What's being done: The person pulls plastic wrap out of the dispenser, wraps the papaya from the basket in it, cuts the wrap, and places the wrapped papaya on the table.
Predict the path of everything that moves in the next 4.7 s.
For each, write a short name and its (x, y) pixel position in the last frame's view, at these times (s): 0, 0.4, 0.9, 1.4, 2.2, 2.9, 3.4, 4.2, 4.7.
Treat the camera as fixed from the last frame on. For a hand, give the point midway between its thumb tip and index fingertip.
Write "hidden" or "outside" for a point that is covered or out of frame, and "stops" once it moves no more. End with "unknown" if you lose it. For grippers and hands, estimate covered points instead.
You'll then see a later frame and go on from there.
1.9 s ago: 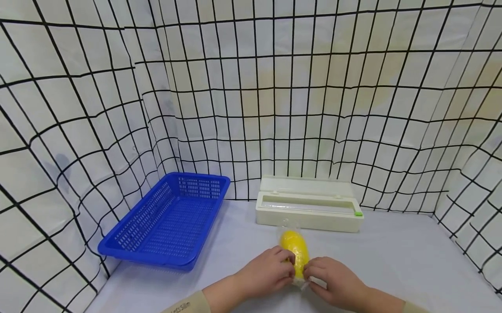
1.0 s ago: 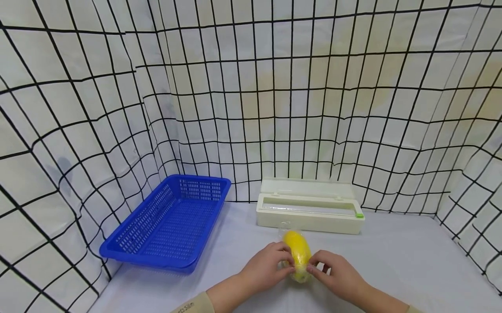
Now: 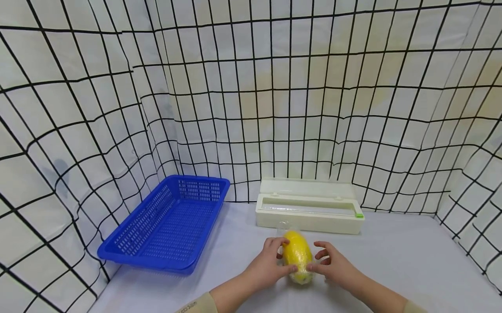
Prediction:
left hand: (284, 254) (283, 255) (280, 253) (286, 258) (273, 249) (266, 234) (265, 244) (278, 244) (284, 239)
right hand: (299, 254) (297, 261) (301, 244) (290, 237) (299, 242) (307, 250) (299, 235) (292, 238) (299, 242)

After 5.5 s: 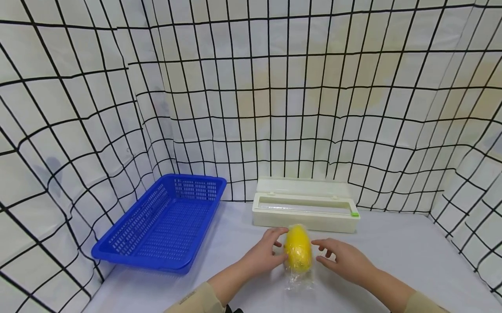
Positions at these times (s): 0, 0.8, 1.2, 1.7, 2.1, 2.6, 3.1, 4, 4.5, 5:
left hand: (280, 242) (281, 281) (281, 275) (283, 272) (284, 262) (287, 262) (286, 254) (291, 248) (288, 248) (266, 235)
right hand: (303, 251) (297, 282) (299, 279) (300, 270) (299, 265) (300, 260) (303, 257) (305, 248) (301, 254) (306, 246)

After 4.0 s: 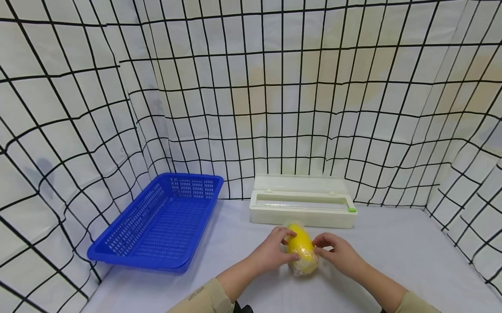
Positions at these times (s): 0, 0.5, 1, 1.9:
left hand: (289, 245) (285, 245) (263, 232) (275, 241)

